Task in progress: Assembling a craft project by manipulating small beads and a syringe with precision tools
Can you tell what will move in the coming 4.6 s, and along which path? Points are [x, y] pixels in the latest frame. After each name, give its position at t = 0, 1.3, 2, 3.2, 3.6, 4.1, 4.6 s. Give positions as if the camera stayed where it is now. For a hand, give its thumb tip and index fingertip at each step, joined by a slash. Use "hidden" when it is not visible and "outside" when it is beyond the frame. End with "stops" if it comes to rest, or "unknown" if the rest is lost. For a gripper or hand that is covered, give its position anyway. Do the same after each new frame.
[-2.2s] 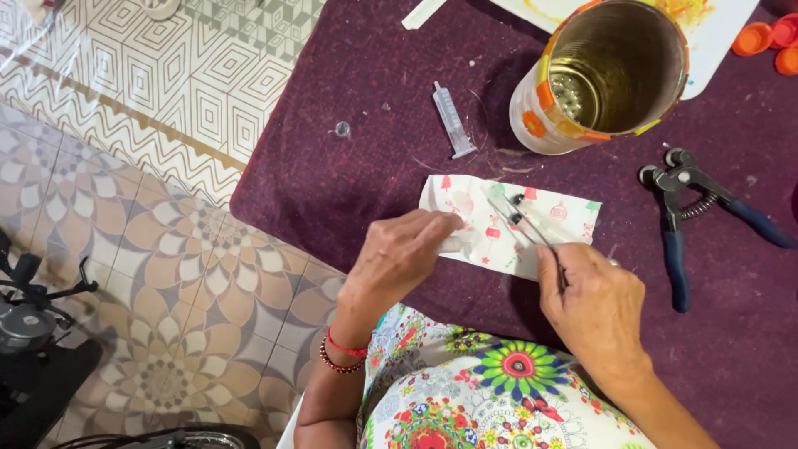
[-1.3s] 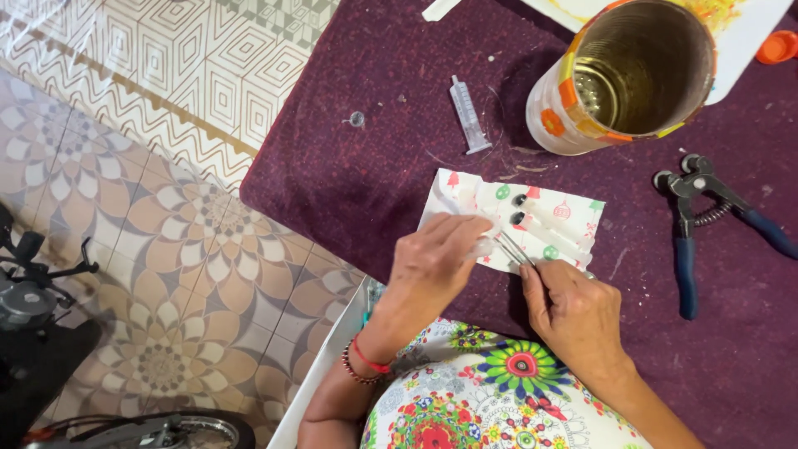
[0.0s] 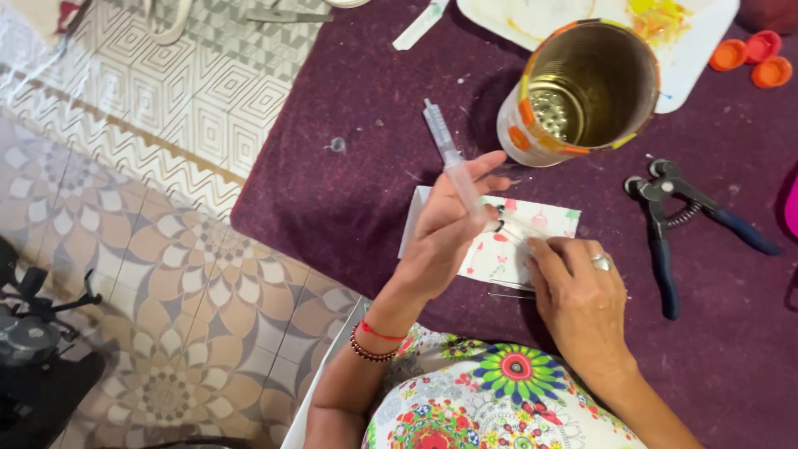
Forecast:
clear syringe barrel: [464, 187] [473, 202] [480, 208] [473, 219] [468, 213] [499, 239] [523, 236]
syringe plunger with black rubber tip: [524, 242] [520, 256] [527, 263] [543, 249] [551, 257] [611, 247] [558, 225]
left hand: [484, 214]/[494, 189] [479, 205]/[499, 214] [492, 220]/[549, 238] [546, 240]/[531, 224] [533, 238]/[528, 244] [578, 278]/[520, 264] [574, 240]/[542, 257]
right hand: [532, 256]/[533, 241] [525, 267]/[526, 254] [527, 278]/[537, 252] [556, 260]/[556, 259] [552, 259]/[551, 260] [618, 273]/[624, 229] [585, 291]/[610, 251]

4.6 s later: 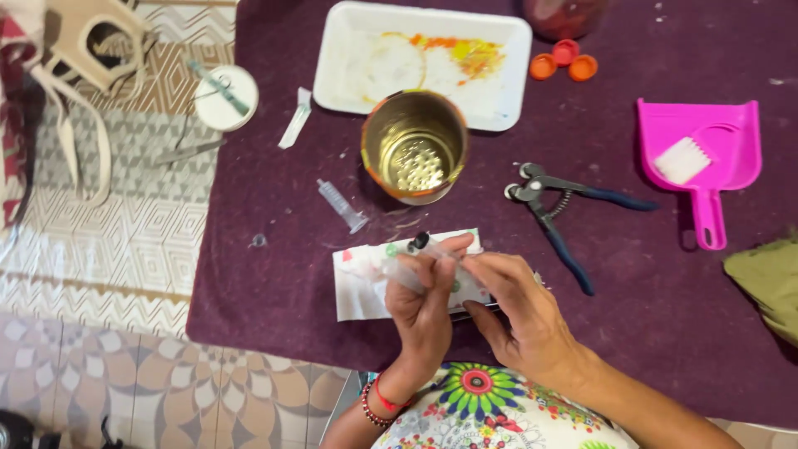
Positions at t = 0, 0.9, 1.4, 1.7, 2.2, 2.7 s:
clear syringe barrel: [404, 274] [580, 150] [587, 171] [591, 184] [599, 210] [516, 274]
syringe plunger with black rubber tip: [441, 252] [631, 157] [623, 165] [619, 171] [611, 180] [516, 252]
printed paper towel roll: hidden hidden hidden hidden [648, 317] [704, 371]
left hand: [446, 263]/[427, 286] [628, 182]/[597, 112] outside outside [650, 236]/[650, 206] [555, 293]/[558, 253]
right hand: [472, 303]/[470, 265] [721, 33]/[725, 52] unknown

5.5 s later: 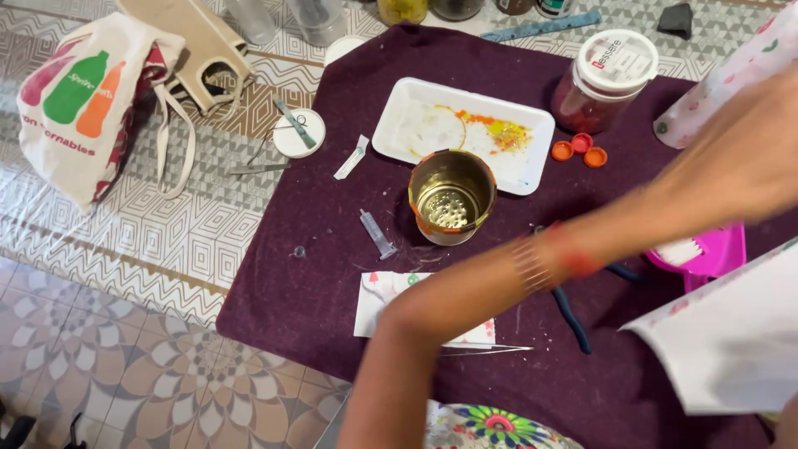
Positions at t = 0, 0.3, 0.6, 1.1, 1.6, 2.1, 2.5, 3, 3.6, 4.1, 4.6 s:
clear syringe barrel: hidden [534, 281] [430, 314] [442, 332] [452, 337] [442, 328] [440, 350] [433, 326] [427, 301] [433, 301] [450, 290]
syringe plunger with black rubber tip: hidden [602, 298] hidden hidden hidden hidden hidden hidden hidden hidden [505, 306]
loose printed paper towel sheet: hidden [711, 305] [499, 242] [485, 276] [491, 268] [490, 267] [496, 262] [487, 279] [504, 303] [512, 270] [535, 247]
left hand: outside/[778, 165] [588, 307]/[610, 302] [474, 318]/[485, 325] [473, 336]/[457, 350] [482, 322]/[481, 308] [474, 309]/[473, 299] [472, 304]/[471, 294] [478, 305]/[487, 300] [476, 305]/[484, 318] [482, 295]/[491, 321] [494, 307]/[515, 318]

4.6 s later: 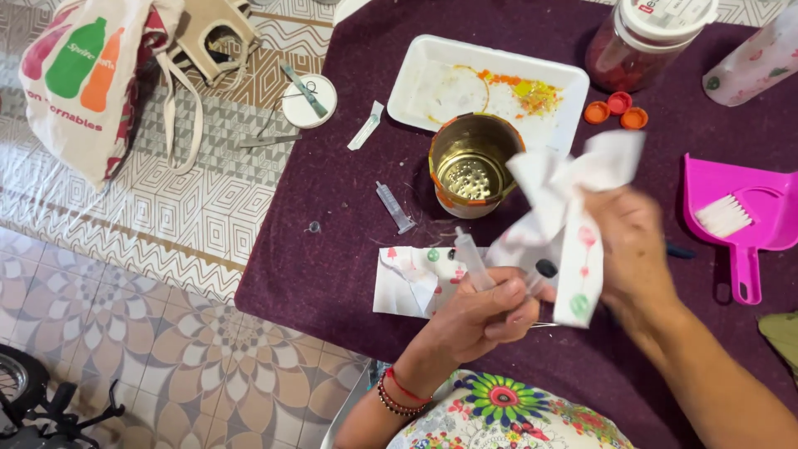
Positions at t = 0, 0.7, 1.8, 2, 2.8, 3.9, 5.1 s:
clear syringe barrel: [474, 264] hidden [488, 237] [477, 224] [502, 251] [454, 257] [442, 274]
syringe plunger with black rubber tip: [534, 282] hidden hidden hidden hidden [450, 240] [539, 251]
loose printed paper towel sheet: [567, 218] [530, 269] [576, 220] [518, 267] [545, 264] [685, 165] [607, 189]
left hand: [522, 283]/[544, 294] [536, 290]/[532, 296] [482, 243]/[489, 211] [502, 251]/[476, 210] [515, 261]/[518, 240] [478, 264]/[483, 251] [479, 287]/[481, 237]
right hand: [587, 191]/[582, 216] [515, 267]/[518, 280] [612, 227]/[582, 215] [512, 269]/[498, 229] [526, 268]/[509, 215] [679, 143]/[695, 151] [539, 260]/[540, 250]

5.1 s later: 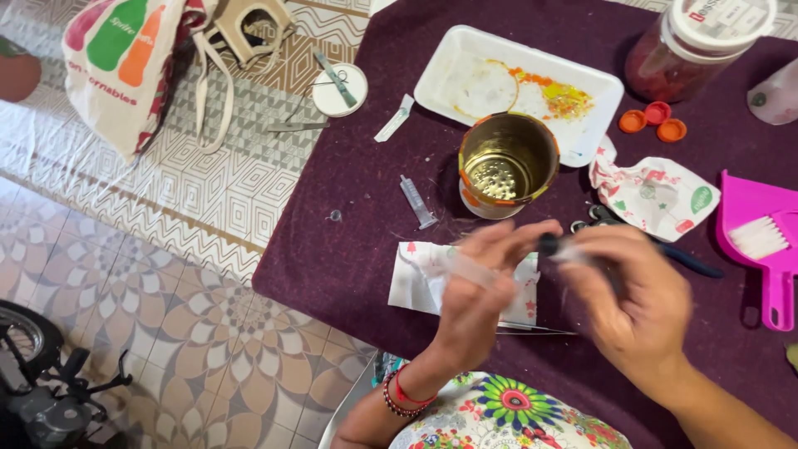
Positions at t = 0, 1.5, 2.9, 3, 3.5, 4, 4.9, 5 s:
clear syringe barrel: [471, 269] [454, 237] [460, 241] [458, 243] [459, 240] [457, 237] [452, 230] [450, 234]
syringe plunger with black rubber tip: [571, 253] [510, 286] [533, 303] [531, 298] [514, 292] [519, 289] [523, 269] [535, 264]
left hand: [510, 285]/[513, 235] [466, 225]/[523, 228] [486, 247]/[490, 262] [481, 241]/[531, 238] [488, 251]/[511, 261] [490, 247]/[513, 252] [471, 247]/[490, 230] [468, 247]/[476, 226]
right hand: [571, 263]/[572, 253] [505, 303]/[505, 277] [524, 298]/[525, 284] [527, 294]/[528, 281] [515, 301]/[508, 286] [511, 286]/[512, 274] [523, 270]/[510, 256] [535, 264]/[524, 243]

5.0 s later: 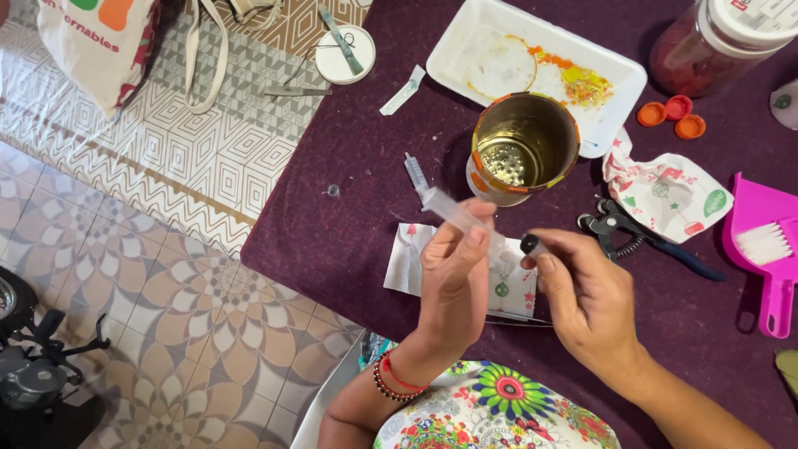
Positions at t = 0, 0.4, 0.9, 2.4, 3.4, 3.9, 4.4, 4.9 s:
clear syringe barrel: [461, 220] [465, 259] [485, 263] [478, 258] [539, 309] [475, 285] [474, 300] [464, 286]
syringe plunger with black rubber tip: [546, 257] [557, 259] [556, 285] [545, 279] [639, 256] hidden hidden hidden
loose printed paper towel sheet: [665, 192] [665, 192] [665, 192] [665, 192] [596, 259] [554, 292] [533, 309] [513, 303]
left hand: [480, 234]/[490, 212] [500, 258]/[507, 287] [535, 275]/[537, 255] [527, 270]/[537, 257] [586, 287]/[574, 233] [547, 290]/[544, 251] [540, 312]/[549, 287] [529, 280]/[512, 287]
right hand: [547, 256]/[537, 234] [553, 265]/[538, 233] [544, 289]/[572, 259] [555, 279]/[537, 219] [588, 263]/[616, 268] [562, 287]/[566, 287] [556, 309]/[539, 317] [551, 290]/[547, 328]

